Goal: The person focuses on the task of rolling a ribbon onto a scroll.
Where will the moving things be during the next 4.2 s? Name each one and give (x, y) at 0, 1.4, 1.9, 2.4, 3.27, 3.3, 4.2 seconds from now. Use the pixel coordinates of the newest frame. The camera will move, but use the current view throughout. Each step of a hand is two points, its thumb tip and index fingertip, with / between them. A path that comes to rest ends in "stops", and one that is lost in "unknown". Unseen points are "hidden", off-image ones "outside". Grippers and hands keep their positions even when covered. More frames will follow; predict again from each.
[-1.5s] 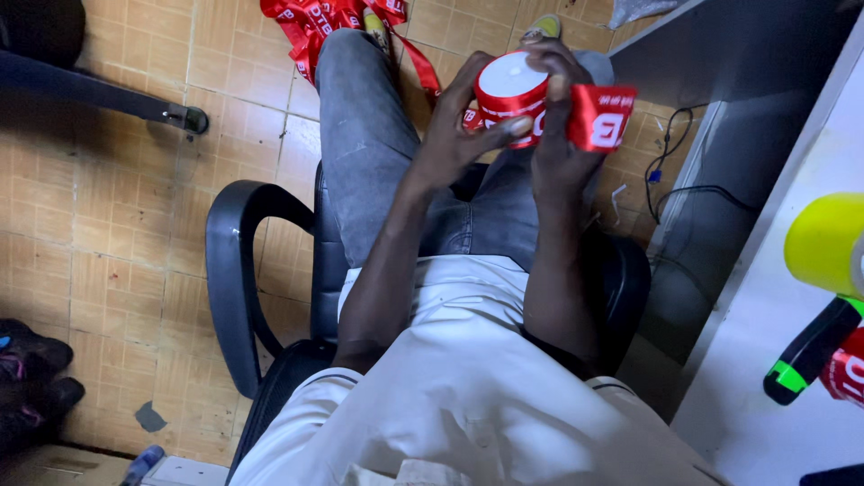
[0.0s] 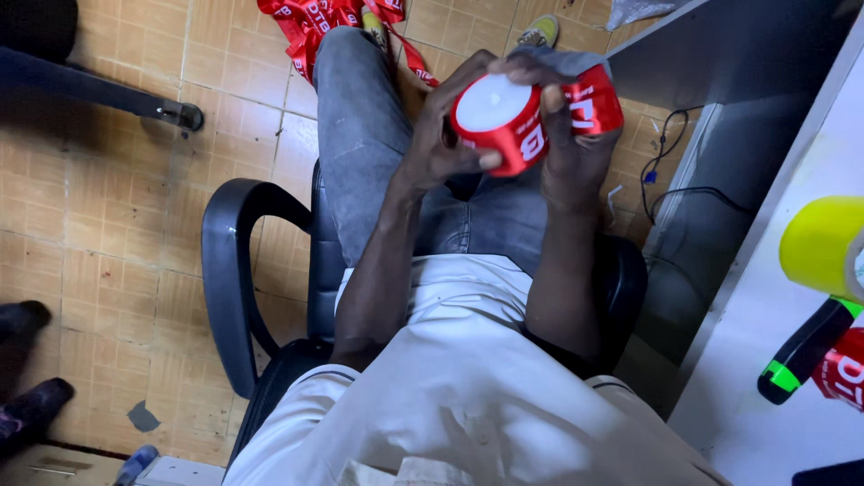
red printed ribbon on white spool: (497, 121) (500, 109) (502, 97) (514, 90) (501, 131) (499, 131) (522, 100)
left hand: (503, 165)/(518, 92) (518, 127)/(510, 79) (527, 125)/(511, 65) (519, 131)/(511, 91) (506, 161)/(511, 96) (500, 165)/(509, 99) (553, 156)/(534, 58)
right hand: (544, 100)/(536, 80) (536, 88)/(516, 77) (538, 89)/(529, 61) (565, 79)/(558, 59) (556, 92)/(523, 94) (556, 93)/(520, 95) (566, 106)/(550, 74)

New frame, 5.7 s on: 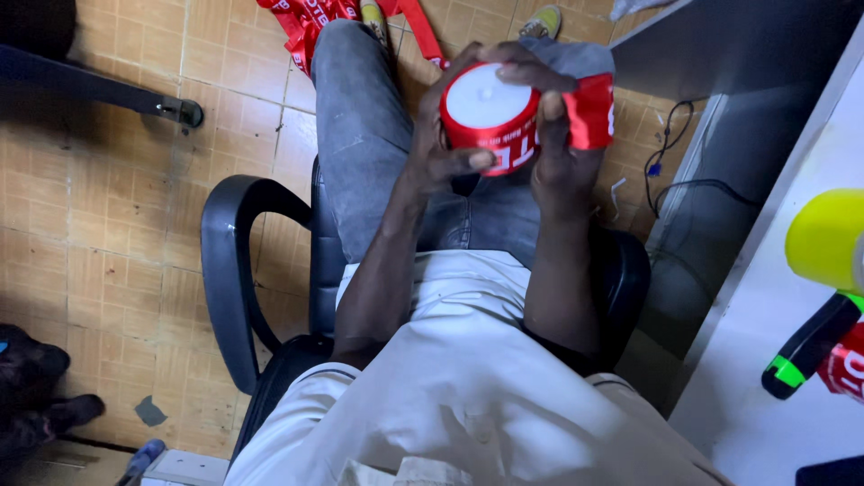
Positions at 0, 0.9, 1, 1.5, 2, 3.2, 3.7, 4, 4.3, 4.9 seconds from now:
red printed ribbon on white spool: (490, 115) (505, 97) (500, 104) (500, 94) (511, 89) (487, 99) (506, 91) (492, 126) (509, 96) (511, 117)
left hand: (488, 161)/(496, 52) (522, 121)/(511, 57) (517, 128)/(505, 66) (531, 124)/(511, 66) (527, 118)/(509, 52) (520, 130)/(500, 64) (527, 125)/(513, 57) (501, 150)/(501, 84) (517, 132)/(509, 69) (499, 157)/(514, 77)
right hand: (555, 99)/(522, 88) (549, 98)/(583, 63) (546, 105)/(531, 72) (550, 89)/(529, 57) (562, 87)/(537, 57) (541, 99)/(518, 68) (552, 89)/(548, 62) (542, 101)/(509, 86) (561, 91)/(548, 68) (560, 84)/(524, 80)

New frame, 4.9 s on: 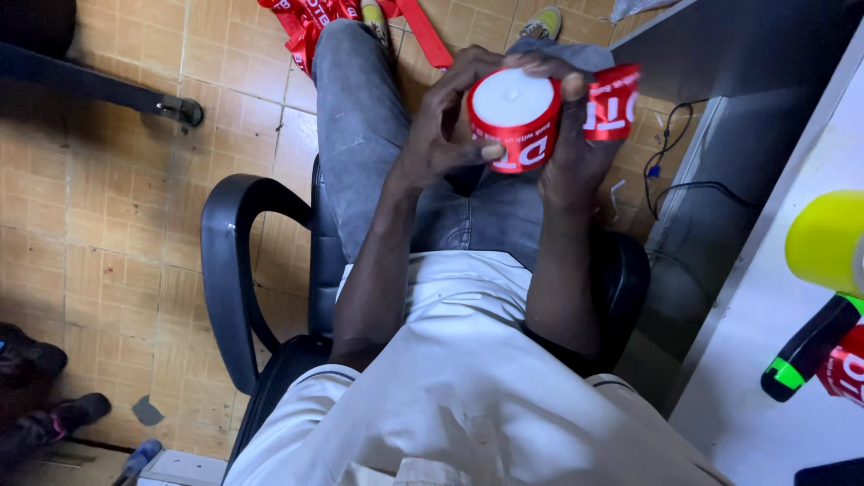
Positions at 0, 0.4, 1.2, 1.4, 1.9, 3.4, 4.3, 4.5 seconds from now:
red printed ribbon on white spool: (514, 117) (496, 123) (487, 122) (509, 98) (486, 104) (493, 117) (496, 97) (495, 125)
left hand: (502, 157)/(518, 77) (512, 163)/(515, 73) (503, 181)/(513, 87) (542, 135)/(518, 55) (519, 128)/(492, 55) (495, 154)/(498, 73) (527, 129)/(516, 64) (495, 155)/(505, 82)
right hand: (564, 85)/(527, 81) (549, 104)/(523, 89) (535, 108)/(497, 105) (548, 104)/(523, 74) (535, 116)/(507, 76) (549, 98)/(519, 80) (533, 94)/(517, 69) (554, 91)/(520, 91)

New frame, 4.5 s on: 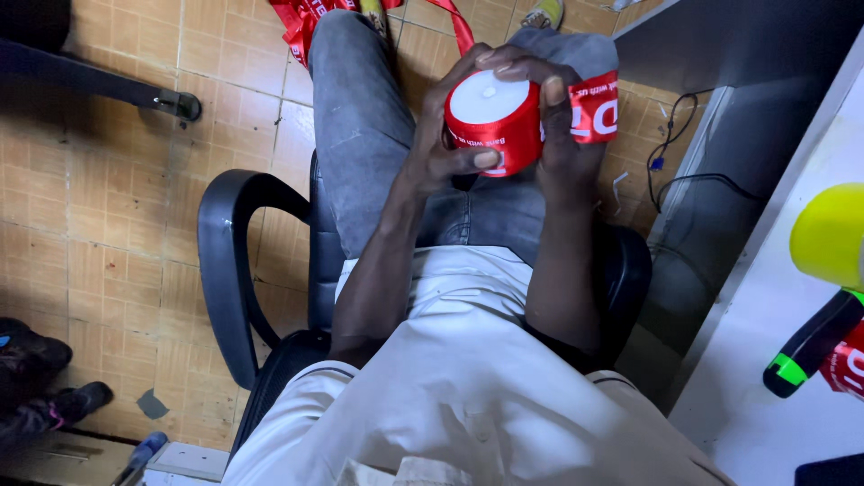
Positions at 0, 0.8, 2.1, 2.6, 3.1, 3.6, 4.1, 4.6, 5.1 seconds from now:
red printed ribbon on white spool: (493, 119) (504, 99) (501, 92) (519, 88) (494, 99) (495, 99) (507, 102) (499, 108) (496, 113)
left hand: (492, 149)/(503, 74) (516, 123)/(516, 79) (531, 125)/(511, 55) (536, 134)/(518, 49) (526, 139)/(498, 58) (517, 140)/(507, 66) (520, 152)/(516, 57) (497, 156)/(507, 60) (491, 153)/(505, 71)
right hand: (553, 84)/(518, 84) (557, 75)/(531, 64) (547, 87)/(571, 69) (575, 93)/(594, 75) (565, 101)/(522, 75) (543, 96)/(521, 74) (563, 90)/(537, 74) (553, 82)/(519, 70) (552, 84)/(511, 69)

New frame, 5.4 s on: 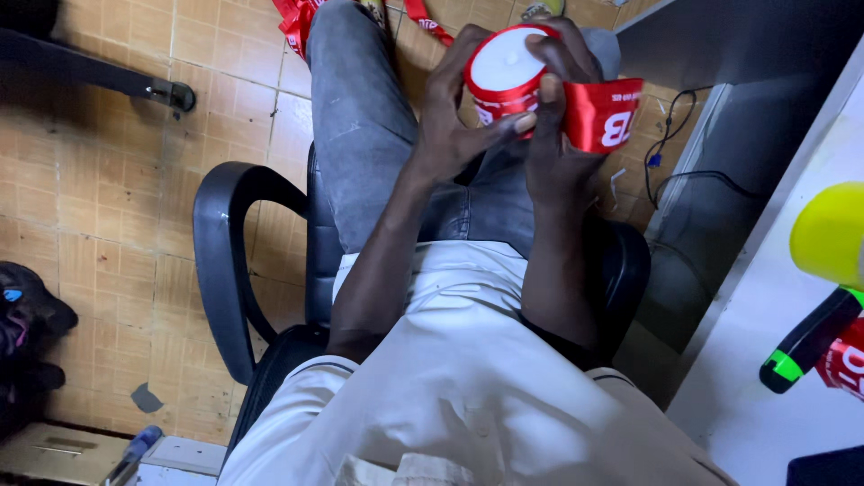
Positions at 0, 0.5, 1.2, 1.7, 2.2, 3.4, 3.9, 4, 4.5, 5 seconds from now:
red printed ribbon on white spool: (512, 77) (510, 87) (507, 103) (506, 88) (508, 83) (523, 112) (530, 100) (539, 100) (581, 97) (505, 87)
left hand: (535, 115)/(518, 49) (535, 124)/(517, 43) (529, 141)/(514, 51) (531, 117)/(506, 48) (538, 117)/(517, 42) (533, 151)/(519, 68) (562, 146)/(536, 56) (568, 154)/(535, 53) (570, 154)/(558, 58) (544, 122)/(513, 39)
right hand: (556, 76)/(563, 46) (565, 89)/(540, 50) (568, 83)/(547, 67) (557, 86)/(534, 55) (561, 78)/(535, 48) (593, 101)/(549, 77) (590, 102)/(551, 67) (608, 108)/(564, 69) (650, 117)/(627, 63) (560, 83)/(525, 51)

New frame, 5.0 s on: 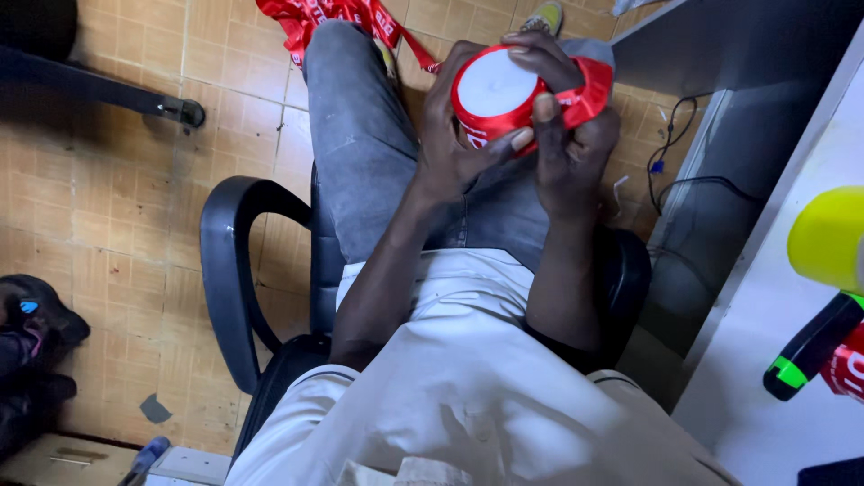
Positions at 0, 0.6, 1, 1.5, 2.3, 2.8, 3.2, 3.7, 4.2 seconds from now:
red printed ribbon on white spool: (497, 97) (484, 103) (476, 96) (480, 94) (460, 78) (477, 83) (468, 82) (469, 81) (461, 77)
left hand: (536, 131)/(505, 51) (493, 128)/(490, 79) (491, 125)/(484, 77) (497, 117)/(478, 60) (483, 104)/(464, 56) (507, 110)/(465, 49) (499, 104)/(464, 59) (499, 102)/(462, 58) (487, 93)/(457, 50)
right hand: (548, 93)/(516, 63) (633, 66)/(577, 84) (593, 57)/(604, 43) (548, 63)/(564, 36) (595, 68)/(576, 74) (539, 81)/(545, 63) (519, 101)/(538, 101) (551, 78)/(582, 100) (609, 63)/(618, 92)

